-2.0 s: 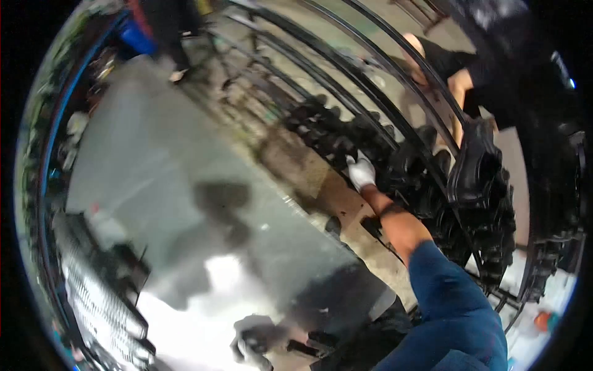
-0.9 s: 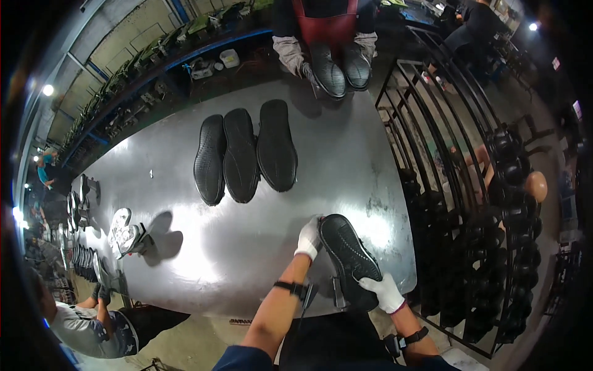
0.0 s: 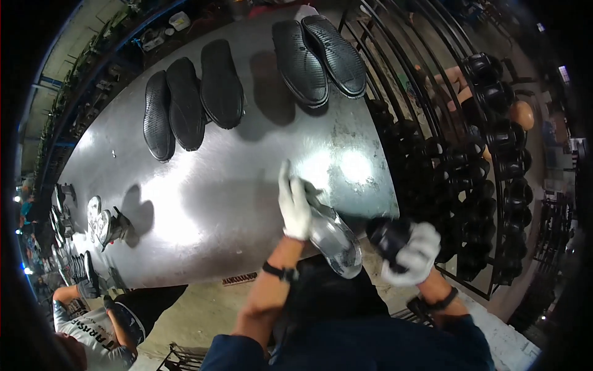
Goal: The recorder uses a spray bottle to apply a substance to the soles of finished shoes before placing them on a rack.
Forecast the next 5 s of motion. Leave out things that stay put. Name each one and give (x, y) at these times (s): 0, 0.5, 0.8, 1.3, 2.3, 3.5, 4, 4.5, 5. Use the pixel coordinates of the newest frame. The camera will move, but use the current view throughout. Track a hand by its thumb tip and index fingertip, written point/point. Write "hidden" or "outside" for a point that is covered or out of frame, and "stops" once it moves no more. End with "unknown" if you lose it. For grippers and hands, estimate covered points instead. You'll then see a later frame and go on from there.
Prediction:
black leather shoe: (389, 238) (343, 160) (343, 160) (343, 160) (343, 160) (353, 145) (404, 170) (386, 103) hidden
black leather shoe: (221, 83) (221, 83) (221, 83) (239, 117) (366, 277) (321, 163) (395, 170) (367, 102) hidden
silver metal shoe last: (334, 241) (320, 227) (220, 191) (106, 221) stops
silver metal shoe last: hidden hidden hidden hidden (341, 236) (168, 225) (148, 227) (131, 229) (116, 230)
left hand: (297, 184)/(289, 168) (316, 213)/(309, 200) (191, 201)/(203, 184) (266, 166)/(253, 155) (323, 253)/(327, 241) (157, 234)/(167, 217) (280, 196)/(262, 181) (290, 191)/(273, 176) (185, 141)/(193, 127)
right hand: (387, 258)/(402, 257) (350, 236)/(349, 221) (257, 150)/(264, 132) (279, 132)/(279, 131) (356, 304)/(358, 294) (345, 171)/(355, 176) (395, 168)/(390, 165) (388, 103)/(392, 104) (351, 176)/(353, 179)

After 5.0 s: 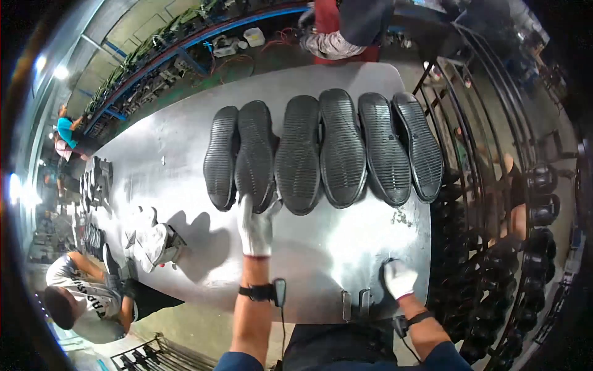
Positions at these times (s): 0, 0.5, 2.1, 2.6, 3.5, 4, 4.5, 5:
black leather shoe: (255, 155) (293, 235) (396, 255) stops
black leather shoe: (221, 158) (221, 158) (221, 158) (221, 158) (286, 213) (350, 298) (345, 311) (385, 359)
silver metal shoe last: hidden hidden (365, 312) (274, 267) (163, 266) stops
left hand: (247, 197)/(257, 182) (278, 253)/(278, 239) (344, 245)/(352, 245) (264, 260)/(276, 245) (293, 237)/(287, 223) (337, 245)/(341, 248) (338, 268)/(335, 257) (353, 278)/(347, 253)
right hand: (392, 260)/(393, 263) (323, 258)/(322, 246) (392, 322)/(409, 307) (336, 274)/(335, 257) (346, 268)/(343, 254) (356, 325)/(368, 296) (337, 332)/(359, 314) outside/(395, 365)

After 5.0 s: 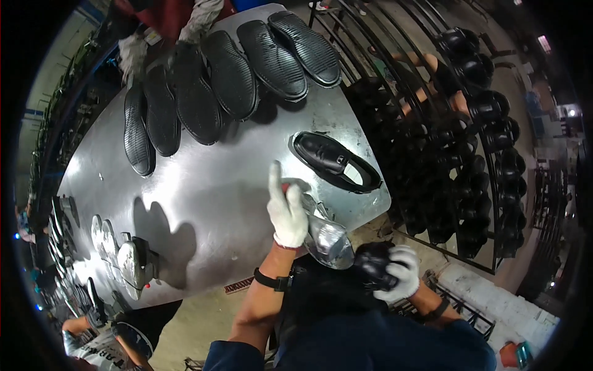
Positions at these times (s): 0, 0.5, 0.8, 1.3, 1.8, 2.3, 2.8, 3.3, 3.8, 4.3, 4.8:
black leather shoe: (335, 162) (335, 162) (323, 142) (349, 135) (386, 108) (371, 79) hidden hidden hidden hidden hidden
black leather shoe: (373, 266) (324, 177) (305, 165) (332, 166) (367, 110) (354, 78) hidden hidden hidden hidden hidden
black leather shoe: (304, 48) (304, 48) (304, 48) (304, 48) (304, 48) (304, 48) (315, 87) (308, 212) (329, 210) (363, 262) (333, 172)
silver metal shoe last: (324, 237) (328, 227) (314, 223) (152, 255) (148, 260) (144, 266) (141, 271) stops
left hand: (290, 186)/(273, 163) (289, 188)/(289, 177) (309, 211)/(301, 194) (148, 273)/(151, 254) (237, 190)/(247, 189) (238, 217)/(244, 218) (281, 184)/(275, 176) (269, 165)/(276, 165) (289, 176)/(285, 174) (336, 219)/(328, 203) (275, 164)/(284, 159)
right hand: (373, 292)/(388, 268) (357, 218)/(364, 193) (338, 170)/(339, 167) (352, 168)/(352, 163) (375, 108)/(376, 109) (368, 86)/(368, 89) (323, 116)/(318, 117) (332, 244)/(330, 230) (337, 238)/(347, 202) (363, 272)/(375, 254) (358, 223)/(368, 203)

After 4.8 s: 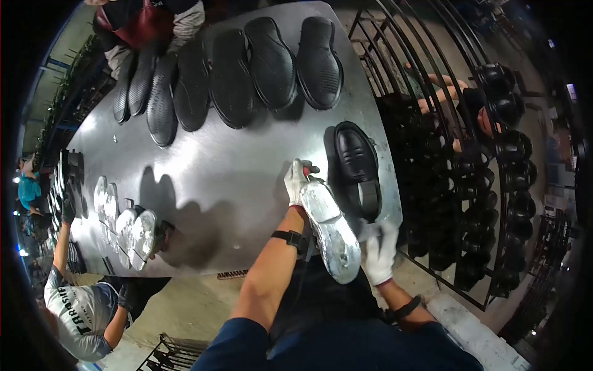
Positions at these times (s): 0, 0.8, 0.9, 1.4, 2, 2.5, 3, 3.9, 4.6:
black leather shoe: (357, 169) (357, 169) (357, 169) (357, 169) (357, 169) (357, 169) (356, 169) (339, 127) (453, 105)
black leather shoe: (319, 62) (330, 59) (326, 61) (345, 162) (340, 240) (373, 294) (319, 159) (304, 140) (431, 103)
silver metal shoe last: (330, 230) (199, 237) (180, 243) (171, 240) stops
silver metal shoe last: hidden hidden hidden hidden hidden (349, 250) (340, 248) (333, 222) (313, 191)
left hand: (298, 161)/(307, 158) (192, 243)/(198, 222) (177, 254)/(181, 232) (261, 192)/(261, 183) (316, 184)/(308, 181) (332, 256)/(342, 244) (309, 183)/(317, 181) (319, 217)/(323, 209) (248, 210)/(253, 198)
right hand: (369, 235)/(382, 218) (350, 69)/(349, 71) (336, 60)/(329, 65) (350, 178)/(352, 165) (340, 259)/(361, 220) (364, 311)/(371, 306) (345, 211)/(365, 179) (321, 148)/(337, 153) (421, 98)/(421, 101)

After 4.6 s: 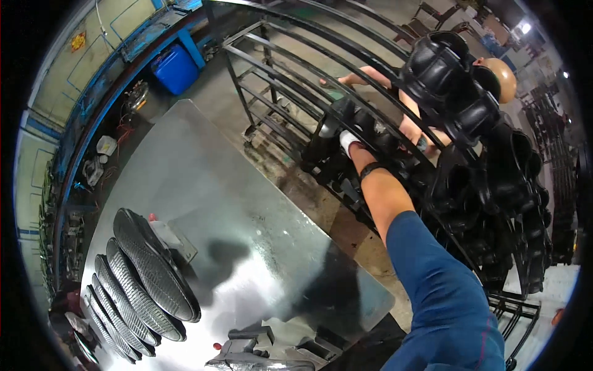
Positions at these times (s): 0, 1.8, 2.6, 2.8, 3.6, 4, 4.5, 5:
black leather shoe: (156, 264) (156, 264) (286, 351) (304, 366) outside (284, 333) stops
silver metal shoe last: (259, 362) outside stops
left hand: outside outside (240, 315)/(241, 310) (263, 324)/(259, 321) (238, 361)/(226, 345) (242, 332)/(242, 323) (230, 345)/(231, 333) outside
right hand: (312, 144)/(315, 145) (205, 313)/(197, 319) outside/(306, 355) outside/(317, 349) outside (338, 370)/(334, 354) (307, 366)/(296, 350) (160, 310)/(164, 294)

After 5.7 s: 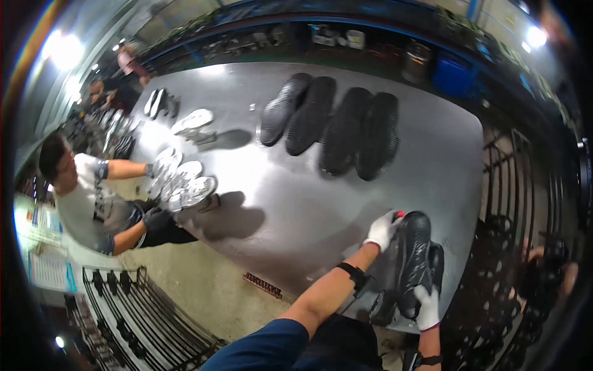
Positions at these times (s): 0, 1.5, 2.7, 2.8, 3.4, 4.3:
black leather shoe: (435, 269) (435, 269) (437, 232) (444, 232) (436, 235) hidden
black leather shoe: (413, 262) (395, 328) (402, 240) (414, 242) (411, 243) hidden
silver metal shoe last: hidden hidden (387, 283) (378, 263) (310, 236) (216, 191)
left hand: (399, 218)/(392, 211) (403, 279)/(406, 269) (375, 268)/(384, 262) (357, 246)/(368, 241) (327, 229)/(330, 228) (355, 175)/(361, 169)
right hand: (417, 286)/(419, 274) (380, 334)/(404, 322) (428, 256)/(436, 252) (434, 259)/(439, 256) (418, 258)/(417, 260) (430, 282)/(416, 290)

